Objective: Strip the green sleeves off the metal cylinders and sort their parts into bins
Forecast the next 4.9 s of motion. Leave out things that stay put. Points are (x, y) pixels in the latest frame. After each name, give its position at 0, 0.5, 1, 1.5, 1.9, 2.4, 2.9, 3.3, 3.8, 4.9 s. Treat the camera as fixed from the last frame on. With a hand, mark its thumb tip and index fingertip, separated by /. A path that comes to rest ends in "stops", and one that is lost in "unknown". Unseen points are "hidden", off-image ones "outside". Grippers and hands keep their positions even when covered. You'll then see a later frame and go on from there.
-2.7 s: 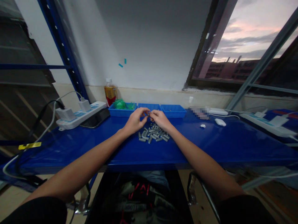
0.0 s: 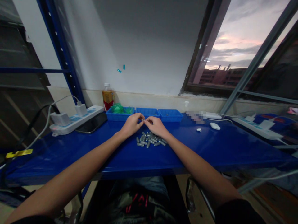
small metal cylinder: (144, 120) (145, 122) (144, 123) (144, 123) (143, 124) (142, 121) (166, 111) hidden hidden hidden
small metal cylinder: hidden hidden hidden hidden hidden hidden hidden (144, 134) (144, 121) (143, 125)
left hand: (143, 122)/(144, 121) (145, 123)/(144, 121) (144, 124)/(144, 123) (144, 125)/(143, 124) (142, 125)/(142, 125) (141, 121)/(141, 122) (140, 132)/(145, 130) (144, 135)/(146, 134) (143, 123)/(143, 120) (144, 128)/(143, 129)
right hand: (144, 121)/(145, 124) (148, 123)/(146, 123) (145, 123)/(146, 125) (145, 124)/(145, 126) (144, 125)/(144, 126) (143, 122)/(144, 125) (164, 111)/(165, 113) (166, 112)/(169, 113) (145, 119)/(146, 126) (143, 121)/(144, 129)

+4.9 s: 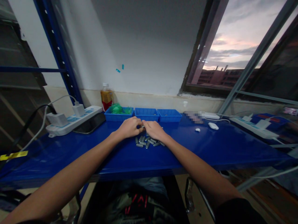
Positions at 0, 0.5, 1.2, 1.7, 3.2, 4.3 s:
small metal cylinder: (142, 126) (144, 120) (144, 119) (162, 113) hidden hidden
left hand: (143, 129)/(142, 129) (144, 119)/(144, 124) (144, 121)/(143, 119) (150, 135)/(147, 129) (142, 124)/(142, 122) (144, 117)/(143, 120)
right hand: (142, 121)/(143, 130) (145, 119)/(145, 121) (146, 119)/(146, 123) (160, 113)/(160, 114) (143, 122)/(144, 126) (146, 118)/(146, 119)

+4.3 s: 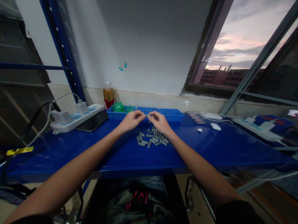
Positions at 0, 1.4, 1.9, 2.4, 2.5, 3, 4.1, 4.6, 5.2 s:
silver metal cylinder: (142, 134) (141, 119) (144, 119) (144, 117) (144, 118) (145, 116) (159, 111) hidden hidden
silver metal cylinder: (141, 138) (141, 138) (141, 138) (141, 138) (141, 138) (141, 138) (141, 138) (138, 127) (140, 120)
left hand: (146, 116)/(145, 119) (140, 121)/(142, 119) (143, 124)/(143, 122) (143, 118)/(143, 119) (142, 120)/(144, 119) (145, 117)/(144, 122) (142, 130)/(141, 127) (139, 126)/(139, 127) (142, 121)/(141, 120)
right hand: (148, 117)/(148, 117) (145, 117)/(145, 121) (145, 120)/(146, 119) (145, 121)/(144, 118) (145, 121)/(144, 119) (146, 118)/(146, 116) (158, 112)/(159, 112) (151, 112)/(153, 106) (142, 119)/(143, 120)

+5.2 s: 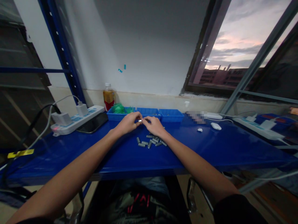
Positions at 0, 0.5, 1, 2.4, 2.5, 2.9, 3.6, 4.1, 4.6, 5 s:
silver metal cylinder: (140, 121) (144, 119) (142, 118) (142, 118) (143, 118) (146, 116) (151, 114) (165, 110) hidden hidden
small metal screw: hidden hidden hidden hidden hidden hidden hidden (145, 124) (143, 116) (146, 116)
left hand: (142, 122)/(141, 120) (143, 120)/(142, 123) (144, 119)/(142, 118) (140, 120)/(140, 117) (141, 120)/(141, 118) (144, 114)/(145, 118) (144, 123)/(145, 119) (145, 126)/(146, 124) (145, 117)/(143, 111) (147, 114)/(145, 112)
right hand: (142, 120)/(143, 121) (144, 120)/(143, 120) (144, 118)/(144, 124) (145, 116)/(146, 123) (145, 116)/(147, 123) (147, 115)/(148, 118) (150, 114)/(150, 115) (162, 110)/(163, 109) (145, 119)/(144, 118) (147, 116)/(146, 119)

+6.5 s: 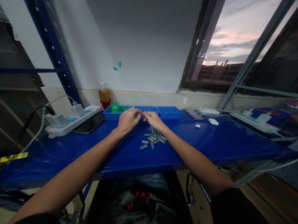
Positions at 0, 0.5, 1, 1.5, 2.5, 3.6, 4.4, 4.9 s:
small metal screw: (142, 113) (144, 115) (146, 113) (165, 108) hidden hidden hidden hidden
small metal screw: hidden hidden hidden (147, 129) (145, 116) (144, 116) (158, 105) hidden
left hand: (140, 115)/(142, 115) (143, 114)/(143, 119) (145, 116)/(146, 115) (147, 132)/(148, 130) (142, 118)/(144, 115) (144, 119)/(145, 117) (146, 123)/(150, 120) (144, 125)/(146, 125)
right hand: (144, 112)/(143, 119) (143, 118)/(144, 117) (147, 112)/(147, 113) (164, 108)/(163, 109) (145, 114)/(145, 120) (144, 112)/(145, 119) (158, 109)/(157, 106) (152, 112)/(152, 113)

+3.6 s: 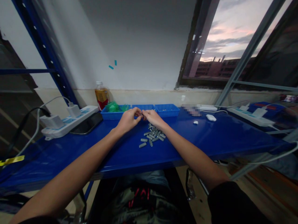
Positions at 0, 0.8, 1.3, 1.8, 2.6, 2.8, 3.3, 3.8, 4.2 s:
small metal screw: (142, 114) (156, 103) hidden hidden hidden hidden hidden hidden hidden
small metal screw: hidden hidden (143, 123) (142, 111) (166, 104) (166, 105) hidden hidden hidden
small metal screw: hidden hidden hidden hidden hidden hidden (143, 126) (142, 114) (142, 114)
left hand: (142, 118)/(142, 115) (144, 121)/(148, 118) (142, 124)/(144, 123) (142, 111)/(140, 112) (144, 125)/(149, 122) (146, 127)/(148, 126) (142, 127)/(145, 127) (140, 117)/(142, 112) (141, 113)/(141, 114)
right hand: (142, 110)/(142, 117) (156, 106)/(154, 104) (150, 110)/(150, 111) (143, 110)/(140, 114) (165, 106)/(164, 104) (166, 107)/(166, 106) (154, 114)/(148, 113) (143, 115)/(144, 120) (143, 115)/(143, 115)

